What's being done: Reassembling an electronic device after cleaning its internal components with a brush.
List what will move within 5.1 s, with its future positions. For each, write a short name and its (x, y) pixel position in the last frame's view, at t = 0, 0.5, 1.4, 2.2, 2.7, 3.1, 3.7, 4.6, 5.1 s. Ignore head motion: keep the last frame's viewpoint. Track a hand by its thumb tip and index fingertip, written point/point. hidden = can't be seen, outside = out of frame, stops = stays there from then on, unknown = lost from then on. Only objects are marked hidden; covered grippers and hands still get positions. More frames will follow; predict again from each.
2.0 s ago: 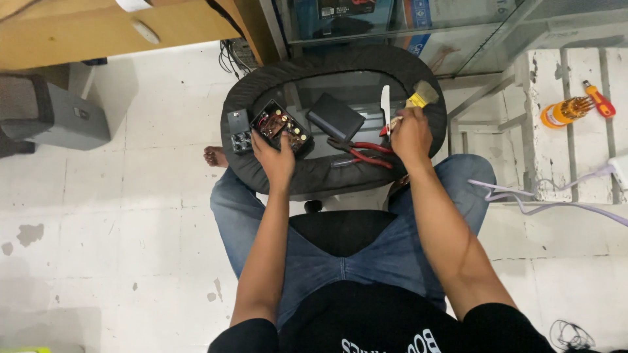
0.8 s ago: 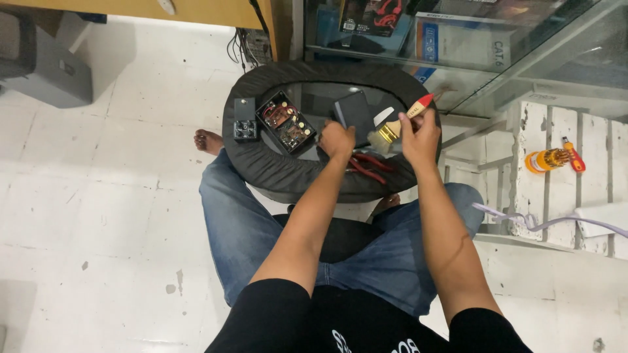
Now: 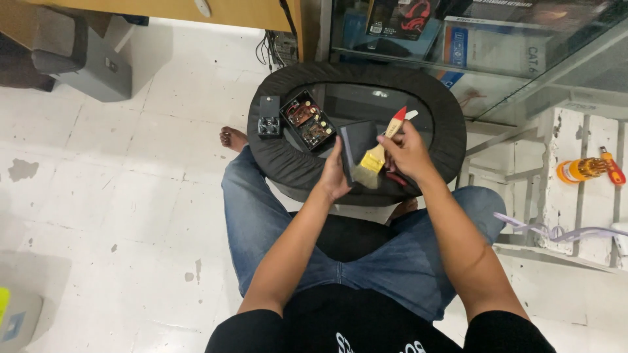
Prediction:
paintbrush with red-tipped wooden handle: (381, 149) (377, 153) (383, 136) (392, 154) (410, 139) (419, 124) (428, 148) (420, 134) (407, 135)
dark gray device cover: (358, 147) (350, 151) (358, 153) (354, 131) (366, 137) (370, 147) (369, 166) (378, 122) (366, 107)
left hand: (343, 133)/(372, 138) (332, 132)/(362, 138) (324, 125)/(364, 125) (324, 116)/(353, 124) (326, 117)/(360, 124) (344, 123)/(360, 132) (357, 151)/(353, 144) (303, 149)/(303, 152) (307, 138)/(296, 139)
right hand: (380, 138)/(389, 130) (372, 144)/(387, 134) (385, 128)/(395, 126) (377, 146)/(383, 148) (399, 130)/(410, 129) (404, 124)/(411, 124) (413, 127)/(415, 129) (411, 122)/(415, 118) (398, 126)/(404, 119)

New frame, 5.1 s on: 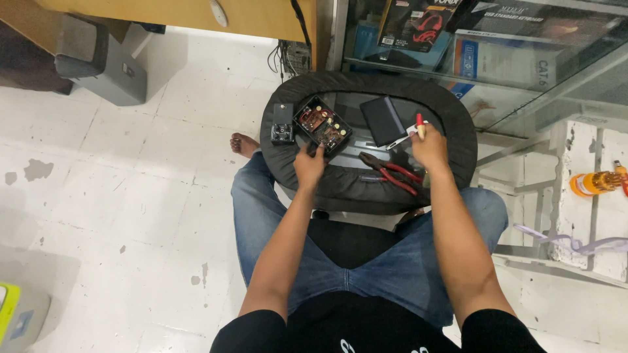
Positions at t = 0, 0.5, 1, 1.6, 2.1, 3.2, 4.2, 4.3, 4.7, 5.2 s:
open black electronic device with circuit board: (323, 126) (337, 126) (366, 133) (356, 143) (371, 155) (328, 156) (351, 181) (355, 181) (356, 181) (349, 182)
left hand: (321, 143)/(310, 144) (329, 150)/(318, 139) (332, 145)/(322, 129) (351, 173)/(313, 129) (360, 187)/(331, 134) (304, 153)/(330, 151) (351, 176)/(342, 152) (353, 189)/(350, 150) (347, 189)/(354, 152) (334, 186)/(350, 167)
right hand: (412, 133)/(418, 126) (408, 122)/(422, 116) (375, 138)/(384, 133) (383, 140)/(380, 137) (418, 139)/(409, 128) (333, 205)/(342, 170) (366, 164)/(366, 153) (372, 167)/(370, 153) (363, 169)/(371, 155) (363, 165)/(371, 157)

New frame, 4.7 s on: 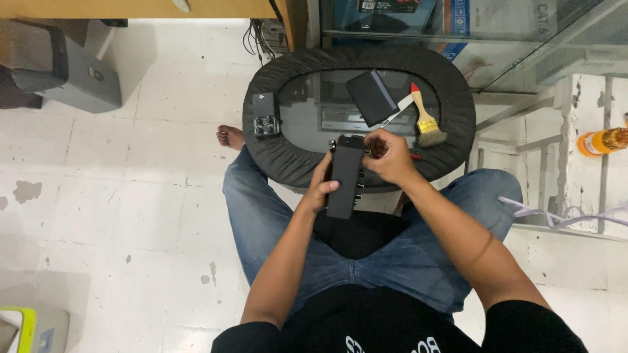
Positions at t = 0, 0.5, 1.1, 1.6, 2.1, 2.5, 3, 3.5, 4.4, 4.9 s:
open black electronic device with circuit board: (346, 176) (339, 176) (334, 174) (323, 165) (307, 162) (316, 163) (320, 165) (316, 163) (320, 162) (327, 163)
left hand: (338, 183)/(342, 140) (326, 178)/(341, 155) (323, 176)/(334, 153) (303, 166)/(326, 147) (280, 159)/(310, 141) (296, 159)/(322, 148) (305, 161)/(326, 154) (301, 159)/(325, 149) (308, 162)/(322, 149) (317, 163)/(324, 149)
right hand: (354, 158)/(360, 142) (353, 154)/(361, 145) (349, 152)/(354, 134) (355, 138)/(357, 122) (340, 141)/(337, 136) (333, 155)/(333, 143) (337, 156)/(345, 146) (333, 149)/(343, 145) (337, 138)/(347, 155) (342, 134)/(349, 157)

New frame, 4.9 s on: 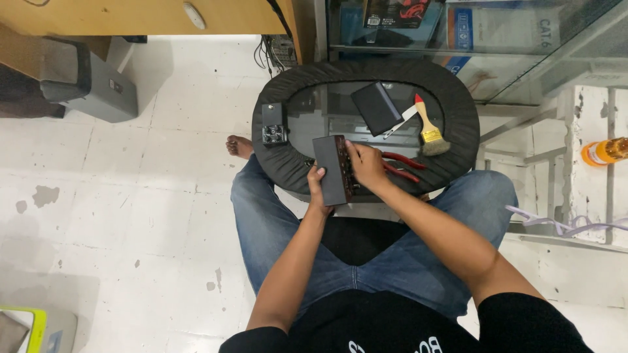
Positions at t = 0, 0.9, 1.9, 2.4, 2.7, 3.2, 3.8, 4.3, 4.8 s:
open black electronic device with circuit board: (334, 170) (317, 167) (361, 169) (355, 165) (353, 164) (357, 157) (361, 163) stops
left hand: (323, 169)/(330, 156) (291, 163)/(318, 146) (344, 156)/(336, 139) (341, 158)/(334, 142) (336, 158)/(328, 152) (336, 163)/(324, 147) (363, 148)/(365, 136) (364, 144)/(363, 137) (367, 138)/(360, 134)
right hand: (348, 141)/(355, 164) (344, 155)/(348, 144) (375, 135)/(368, 146) (370, 131)/(363, 139) (367, 134)/(368, 135) (360, 146)/(370, 131) (370, 144)/(370, 138) stops

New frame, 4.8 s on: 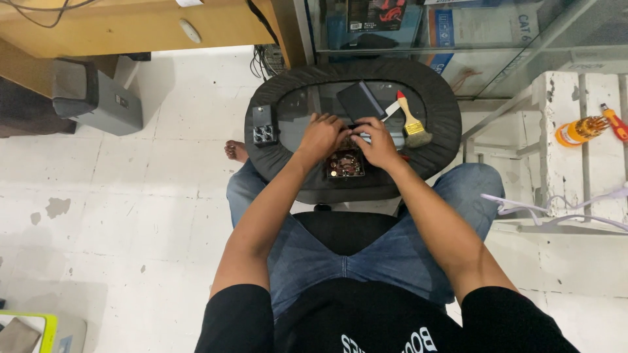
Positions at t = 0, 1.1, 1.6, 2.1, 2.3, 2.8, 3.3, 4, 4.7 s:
left hand: (348, 132)/(342, 129) (346, 131)/(339, 125) (344, 131)/(345, 120) (345, 130)/(339, 125) (346, 129)/(339, 125) (345, 130)/(339, 125) (310, 166)/(313, 148) (335, 128)/(336, 121) (346, 132)/(346, 120)

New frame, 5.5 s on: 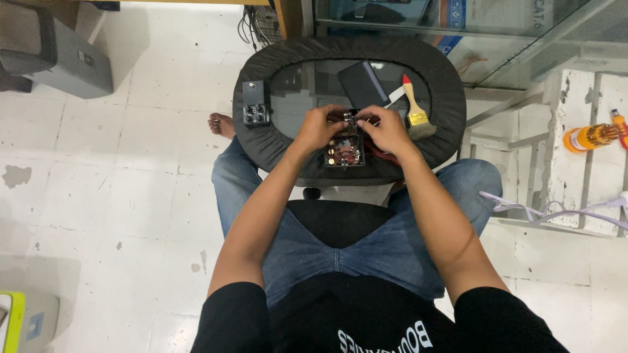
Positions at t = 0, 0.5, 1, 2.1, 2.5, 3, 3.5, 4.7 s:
left hand: (347, 125)/(346, 110) (346, 127)/(341, 114) (334, 116)/(334, 102) (353, 145)/(353, 116) (350, 142)/(355, 116) (349, 144)/(352, 116) (311, 126)/(306, 117) (323, 135)/(312, 122)
right hand: (359, 122)/(355, 114) (361, 121)/(357, 105) (361, 115)/(363, 103) (363, 112)/(364, 103) (357, 134)/(364, 111) (355, 137)/(363, 111) (357, 138)/(359, 109) (344, 128)/(354, 111)

